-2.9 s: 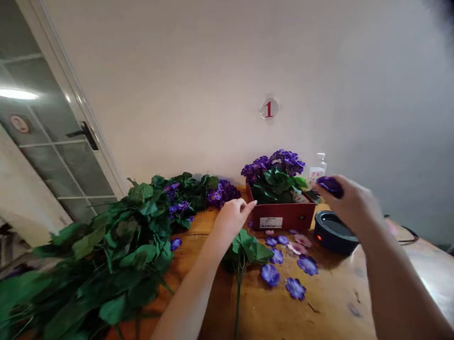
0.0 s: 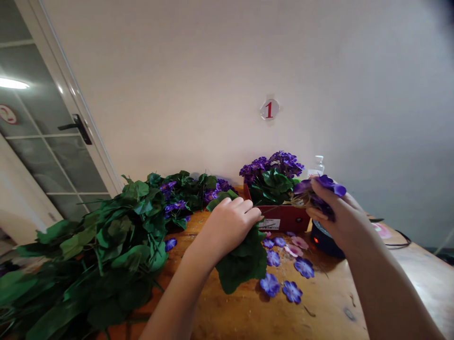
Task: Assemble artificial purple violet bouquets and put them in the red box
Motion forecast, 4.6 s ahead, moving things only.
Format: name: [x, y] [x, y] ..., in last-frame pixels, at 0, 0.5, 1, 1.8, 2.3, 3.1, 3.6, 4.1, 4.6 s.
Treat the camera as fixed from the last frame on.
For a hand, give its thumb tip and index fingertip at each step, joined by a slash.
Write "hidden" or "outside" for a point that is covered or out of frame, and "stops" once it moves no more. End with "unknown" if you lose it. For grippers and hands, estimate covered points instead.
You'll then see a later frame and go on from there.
green leafy bouquet stem: [240, 249] [239, 249] [243, 252] [246, 256] [245, 254] [239, 268] stops
purple violet flower cluster: [321, 193] [319, 194] [307, 197] [302, 200] [294, 200] [268, 235] stops
purple violet flower cluster: hidden hidden hidden hidden hidden [219, 193] [225, 192] [273, 202] [289, 210]
left hand: [257, 217]/[251, 220] [256, 217]/[251, 222] [255, 221]/[254, 225] [257, 225]/[255, 229] [250, 223]/[250, 227] [238, 217]/[235, 221] [223, 190]/[222, 188] [249, 190]/[258, 186] [266, 218]/[265, 221]
right hand: [314, 184]/[308, 193] [310, 187]/[305, 190] [293, 203]/[295, 194] [285, 209]/[289, 203] [280, 210]/[285, 212] [289, 207]/[291, 205] [295, 200]/[293, 201] [276, 202]/[271, 188] [272, 208]/[268, 212]

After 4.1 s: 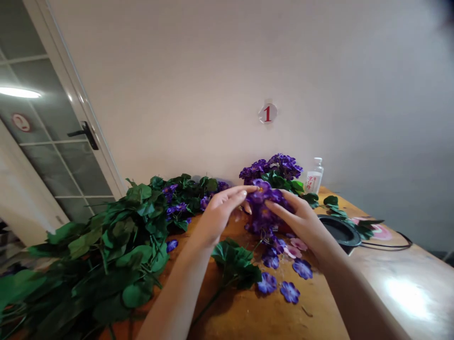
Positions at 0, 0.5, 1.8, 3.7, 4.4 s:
green leafy bouquet stem: [235, 264] [235, 264] [235, 264] [249, 236] [255, 254]
purple violet flower cluster: [265, 234] [265, 234] [265, 234] [226, 187] [303, 215]
purple violet flower cluster: [265, 202] [280, 210] [287, 201] hidden hidden
left hand: [243, 192]/[253, 187] [260, 218]/[259, 221] [275, 218]/[268, 236] [237, 201]/[235, 205] [264, 231]/[256, 233]
right hand: [269, 203]/[266, 190] [266, 209]/[263, 212] [274, 203]/[283, 203] unknown

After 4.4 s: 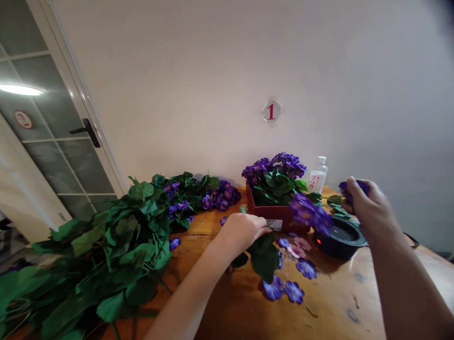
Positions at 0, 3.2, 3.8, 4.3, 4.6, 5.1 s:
green leafy bouquet stem: [260, 253] [243, 234] [245, 255] [241, 257] stops
purple violet flower cluster: [310, 213] [298, 195] [323, 248] [318, 249] stops
purple violet flower cluster: hidden [351, 199] [310, 202] [303, 204] [302, 205] [293, 205]
left hand: [269, 229]/[261, 232] [250, 210]/[241, 213] [270, 233]/[257, 232] [265, 231]/[252, 232] stops

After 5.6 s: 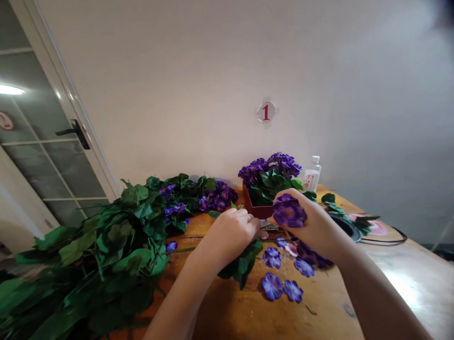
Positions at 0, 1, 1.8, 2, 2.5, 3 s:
green leafy bouquet stem: [240, 259] [241, 272] stops
purple violet flower cluster: [314, 253] [282, 252] stops
purple violet flower cluster: [289, 212] [267, 233] [267, 233] [267, 233] hidden hidden
purple violet flower cluster: [210, 202] [210, 202] [230, 189] [280, 203] [276, 211] [293, 203]
left hand: [263, 231]/[253, 232] [235, 228]/[227, 228] [225, 184]/[224, 191] [267, 206]/[266, 217] [253, 224]/[248, 224] [278, 221]/[271, 251]
right hand: [278, 220]/[276, 201] [272, 215]/[273, 206] [274, 210]/[268, 188] [275, 203]/[271, 184] [265, 211]/[265, 197] [273, 215]/[270, 194]

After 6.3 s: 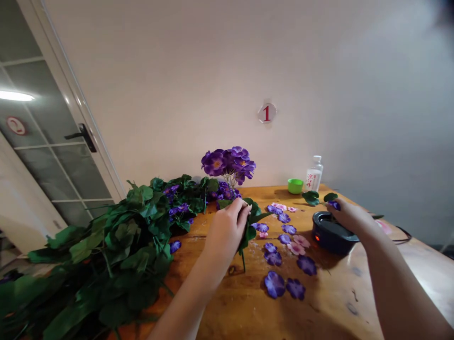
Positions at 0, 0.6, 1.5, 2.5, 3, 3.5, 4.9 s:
green leafy bouquet stem: [246, 222] [246, 222] [234, 224] [241, 249] [241, 249] [239, 248] [249, 274]
purple violet flower cluster: [333, 204] [332, 207] [332, 192] [302, 203] [303, 203] [298, 206] hidden
left hand: [249, 208]/[249, 212] [250, 209]/[250, 213] [242, 204]/[242, 208] [255, 224]/[249, 230] [254, 224]/[249, 230] [252, 223]/[248, 229] [191, 217]/[189, 211]
right hand: [326, 202]/[329, 211] [326, 205]/[330, 209] [321, 183]/[327, 191] [287, 194]/[288, 195] [288, 193]/[287, 193] [274, 217]/[288, 203] [273, 221]/[273, 217]

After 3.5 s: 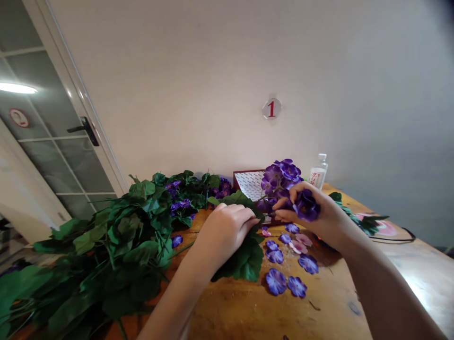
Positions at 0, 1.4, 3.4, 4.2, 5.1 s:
green leafy bouquet stem: [243, 246] [251, 271] [259, 279] [253, 243] [266, 203]
purple violet flower cluster: [180, 206] [180, 206] [351, 193] [315, 224] [256, 241]
left hand: [256, 220]/[252, 227] [193, 212]/[191, 207] [272, 260]/[263, 252] [245, 212]/[244, 217] [221, 195]/[223, 192]
right hand: [280, 215]/[294, 201] [277, 219]/[277, 215] [323, 180]/[320, 189] [291, 227]/[288, 225] [248, 222]/[241, 218]

